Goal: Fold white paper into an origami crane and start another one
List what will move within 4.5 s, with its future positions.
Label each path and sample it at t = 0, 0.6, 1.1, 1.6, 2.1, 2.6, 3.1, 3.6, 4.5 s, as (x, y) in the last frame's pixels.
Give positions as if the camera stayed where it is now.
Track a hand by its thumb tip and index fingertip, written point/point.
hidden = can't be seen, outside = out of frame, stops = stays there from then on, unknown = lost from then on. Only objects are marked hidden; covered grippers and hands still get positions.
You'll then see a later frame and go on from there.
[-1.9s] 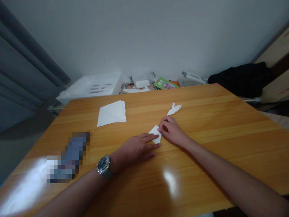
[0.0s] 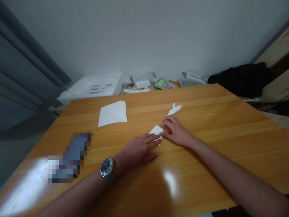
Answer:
left hand: (158, 155)/(163, 142) (158, 155)/(163, 143) (156, 157)/(163, 145) (157, 158)/(163, 146) (156, 159)/(162, 146) (157, 159)/(162, 144) (157, 159)/(163, 144) (157, 157)/(163, 142) (153, 144)/(155, 135)
right hand: (161, 133)/(163, 129) (163, 125)/(165, 125) (162, 130)/(165, 127) (160, 136)/(165, 128) (163, 127)/(166, 127) (163, 127)/(165, 127) (161, 132)/(165, 129) (162, 132)/(165, 128) (160, 135)/(158, 134)

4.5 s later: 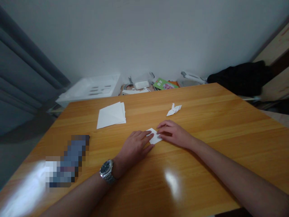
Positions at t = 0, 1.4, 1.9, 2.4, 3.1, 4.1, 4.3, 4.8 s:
left hand: (153, 145)/(155, 136) (150, 139)/(150, 137) (152, 142)/(154, 137) (157, 153)/(160, 142) (158, 155)/(161, 142) (160, 157)/(164, 142) (159, 156)/(163, 142) (157, 153)/(160, 139)
right hand: (160, 136)/(157, 135) (158, 136)/(155, 137) (158, 135)/(157, 137) (161, 131)/(160, 130) (165, 133)/(160, 131) (165, 134)/(160, 132) (164, 133)/(160, 132) (164, 133)/(157, 128)

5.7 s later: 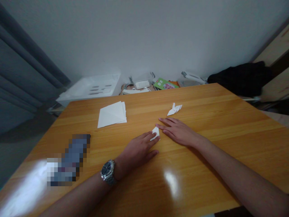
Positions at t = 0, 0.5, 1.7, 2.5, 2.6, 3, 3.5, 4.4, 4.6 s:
white paper folded into a kite shape: (156, 133) (156, 132) (155, 133) (154, 132) (153, 132) (152, 133) (153, 133) (151, 127) (151, 128)
left hand: (157, 152)/(160, 138) (157, 151)/(159, 138) (156, 151)/(159, 138) (155, 151)/(159, 136) (155, 151)/(158, 136) (155, 150)/(158, 138) (156, 151)/(158, 138) (153, 143)/(152, 130) (152, 143)/(153, 132)
right hand: (164, 131)/(157, 126) (165, 132)/(156, 126) (164, 136)/(157, 127) (163, 136)/(156, 123) (162, 140)/(154, 127) (161, 142)/(153, 129) (162, 137)/(156, 124) (162, 145)/(155, 134) (161, 144)/(154, 136)

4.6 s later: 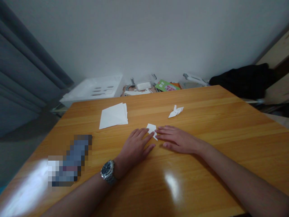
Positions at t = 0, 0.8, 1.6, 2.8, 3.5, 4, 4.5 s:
white paper folded into a kite shape: (153, 130) (159, 136) (158, 136) (155, 140) stops
left hand: (153, 145)/(155, 134) (157, 150)/(159, 139) (156, 148)/(158, 138) (156, 138)/(154, 138) (154, 137)/(154, 135) (155, 137)/(156, 138) (155, 137)/(154, 137)
right hand: (163, 146)/(155, 138) (161, 133)/(159, 130) (162, 135)/(160, 130) (157, 137)/(159, 138) stops

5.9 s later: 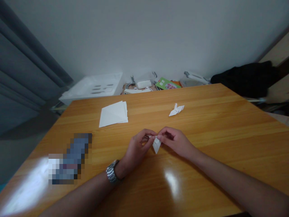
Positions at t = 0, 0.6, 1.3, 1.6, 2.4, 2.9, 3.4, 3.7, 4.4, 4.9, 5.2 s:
white paper folded into a kite shape: (156, 143) (155, 142) (155, 139) (155, 141) (155, 142) (158, 139) (157, 138) stops
left hand: (155, 137)/(155, 135) (155, 137)/(154, 138) (152, 134)/(152, 135) (153, 135)/(152, 136) (154, 136)/(153, 138) (153, 139)/(156, 132) (157, 146)/(159, 135) (157, 148)/(159, 136) (158, 150)/(160, 137) stops
right hand: (158, 136)/(159, 139) (158, 136)/(158, 138) (160, 134)/(159, 137) (160, 135)/(159, 138) (159, 136)/(158, 139) (160, 132)/(160, 135) (160, 135)/(157, 134) (161, 137)/(156, 133) (164, 136)/(162, 137) (164, 136)/(160, 134) (164, 135)/(159, 133)

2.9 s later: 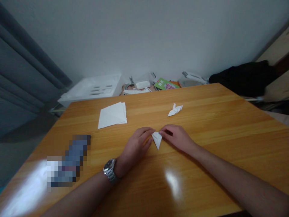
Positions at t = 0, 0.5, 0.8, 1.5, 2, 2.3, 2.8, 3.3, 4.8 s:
white paper folded into a kite shape: (157, 139) (157, 138) (157, 138) (157, 137) (157, 136) (156, 136) (156, 135) (156, 134) (155, 133)
left hand: (152, 139)/(155, 132) (156, 146)/(158, 135) (156, 148)/(159, 136) (158, 150)/(159, 137) (156, 151)/(159, 138) (157, 151)/(159, 139) (158, 152)/(160, 140) (155, 149)/(159, 139) (153, 139)/(154, 130)
right hand: (160, 132)/(160, 135) (159, 135)/(156, 134) (160, 137)/(156, 133) (164, 136)/(162, 137) (163, 136)/(160, 134) (164, 135)/(158, 133) (163, 137)/(157, 133) (162, 136)/(156, 130) (160, 135)/(155, 131)

